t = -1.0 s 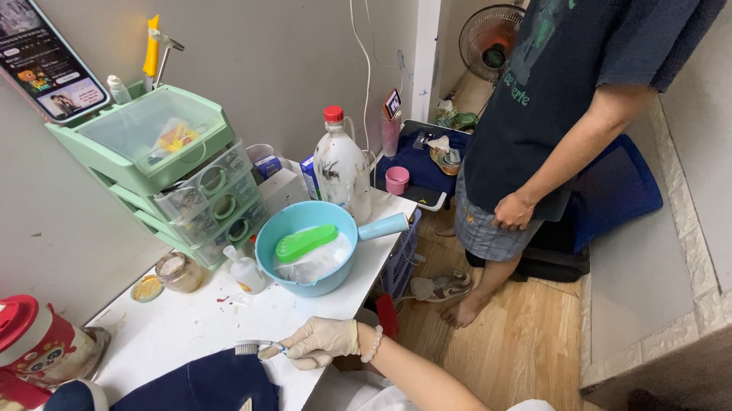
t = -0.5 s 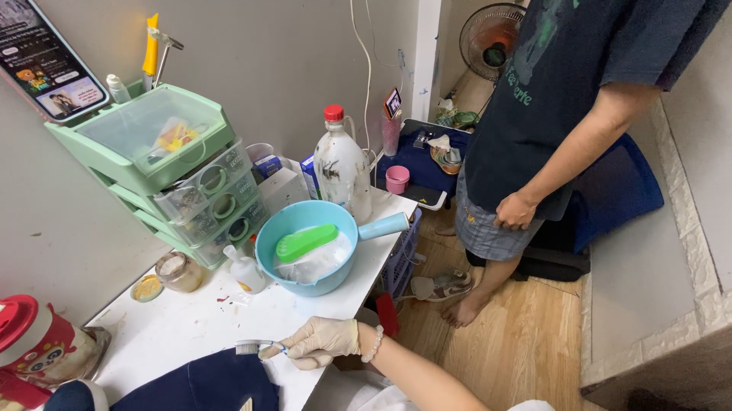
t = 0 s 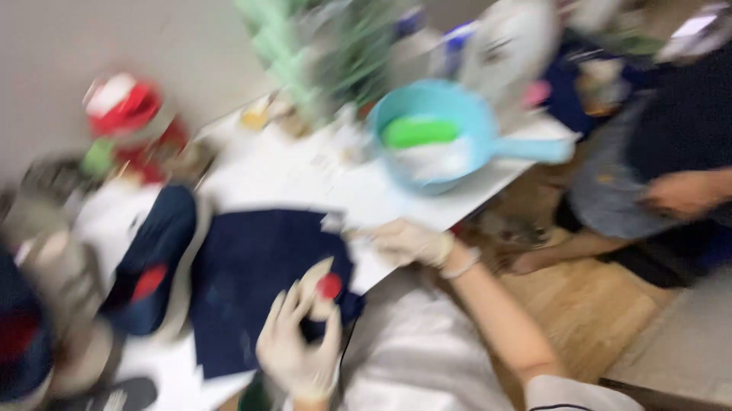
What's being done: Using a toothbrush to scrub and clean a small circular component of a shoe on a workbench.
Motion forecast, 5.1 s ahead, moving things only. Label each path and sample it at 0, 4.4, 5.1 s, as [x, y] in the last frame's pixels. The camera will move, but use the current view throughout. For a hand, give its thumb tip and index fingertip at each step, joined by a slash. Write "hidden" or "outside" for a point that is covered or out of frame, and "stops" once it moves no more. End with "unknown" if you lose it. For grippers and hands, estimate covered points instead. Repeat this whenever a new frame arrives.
blue and white toothbrush: [352, 229] [346, 248] [358, 251]
cream sole piece with red circle: [324, 283] [327, 262] [329, 269]
left hand: [319, 300]/[309, 292] [332, 266]/[330, 276] [329, 286]/[320, 277]
right hand: [377, 242]/[358, 233] [363, 271]/[346, 242] [379, 275]/[360, 246]

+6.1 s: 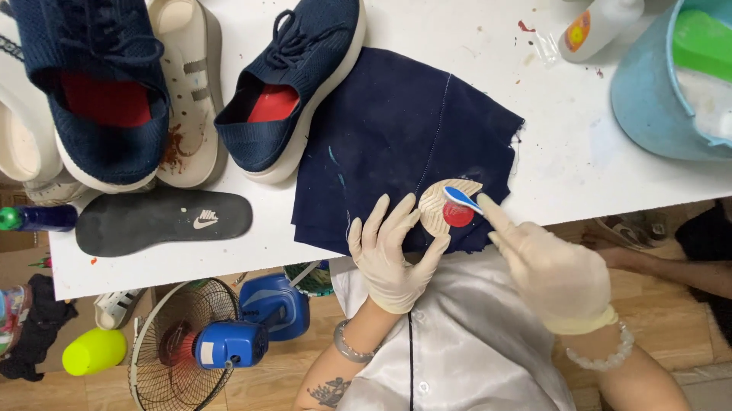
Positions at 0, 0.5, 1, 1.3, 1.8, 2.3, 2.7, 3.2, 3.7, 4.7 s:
blue and white toothbrush: [474, 205] [467, 214] [466, 221] [455, 238] [454, 239] [455, 239] [466, 220] [466, 218] [466, 215] [458, 199]
right hand: [490, 239]/[478, 203] [485, 244]/[467, 207] [505, 244]/[461, 214] [521, 249]/[463, 220] [527, 249]/[463, 218] [530, 250]/[463, 222] [524, 244]/[466, 211] [523, 248]/[463, 208] [521, 236]/[460, 208] [494, 235]/[456, 195]

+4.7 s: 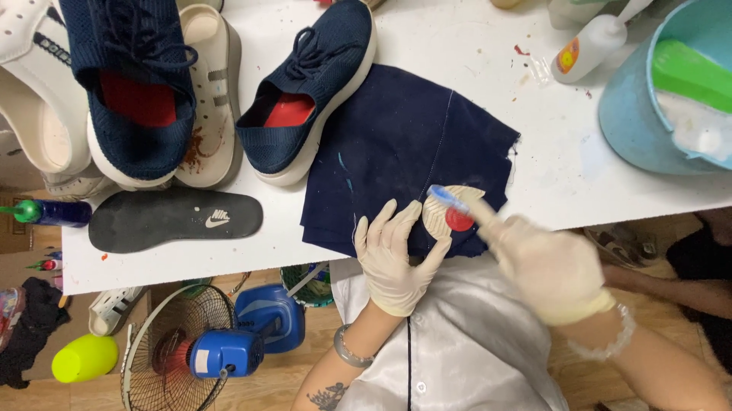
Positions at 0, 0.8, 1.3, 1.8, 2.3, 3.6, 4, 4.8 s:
blue and white toothbrush: [459, 204] [465, 221] [487, 218] [485, 222] [462, 247] [476, 243] [465, 253] [458, 247]
right hand: [493, 239]/[458, 200] [491, 248]/[473, 210] [509, 248]/[501, 206] [506, 253]/[499, 210] [493, 271]/[476, 234] [511, 266]/[482, 235] [504, 271]/[479, 240] [492, 271]/[471, 235]

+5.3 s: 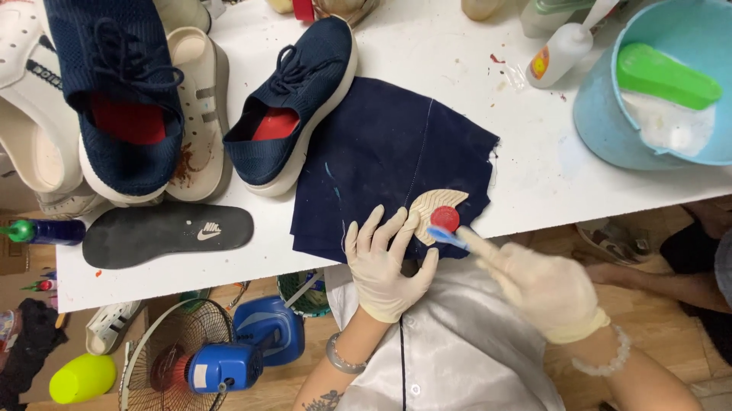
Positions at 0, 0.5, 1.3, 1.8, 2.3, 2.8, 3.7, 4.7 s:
blue and white toothbrush: [457, 242] [472, 241] [480, 231] [480, 225] [469, 218] [478, 238] [465, 236] [476, 212]
right hand: [485, 261]/[471, 224] [502, 269]/[490, 229] [500, 264]/[490, 227] [496, 261]/[483, 223] [486, 251]/[472, 219] [502, 268]/[490, 227] [490, 260]/[475, 224] [497, 243]/[489, 210]

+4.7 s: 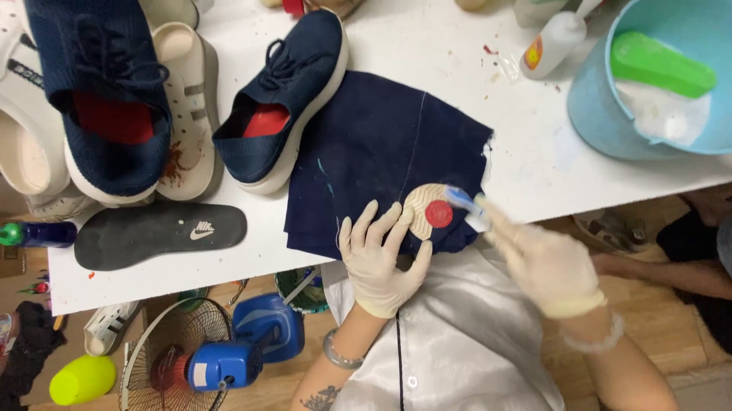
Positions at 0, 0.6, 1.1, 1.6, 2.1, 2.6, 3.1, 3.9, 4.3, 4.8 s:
blue and white toothbrush: [471, 207] [466, 213] [463, 215] [456, 220] [431, 219] [425, 217] [438, 243] [443, 237] [441, 230] [441, 228]
right hand: [492, 237]/[483, 204] [483, 243]/[474, 210] [481, 243]/[474, 211] [472, 245]/[459, 213] [445, 238]/[473, 241] [453, 234]/[442, 208] [470, 264]/[451, 230] [489, 254]/[448, 223] [497, 250]/[446, 221] [490, 251]/[445, 219]

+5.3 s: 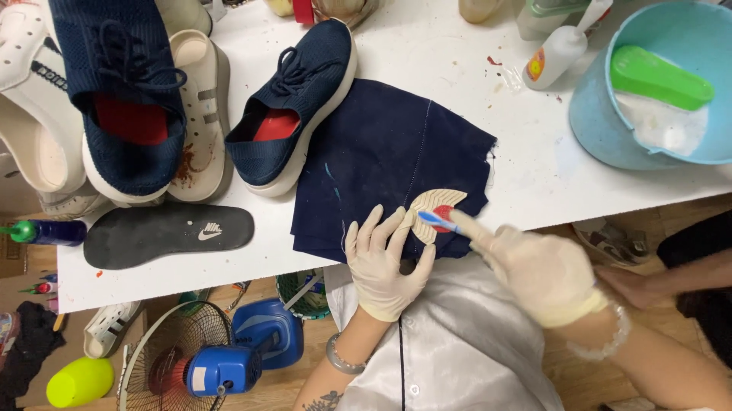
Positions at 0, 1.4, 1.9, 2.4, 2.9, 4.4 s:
blue and white toothbrush: [447, 225] [440, 246] [469, 206] [455, 224] [462, 238] [464, 225]
right hand: [495, 252]/[448, 217] [492, 256]/[447, 228] [489, 240]/[479, 200] [469, 264]/[456, 233] [485, 269]/[465, 236] [485, 249]/[474, 216]

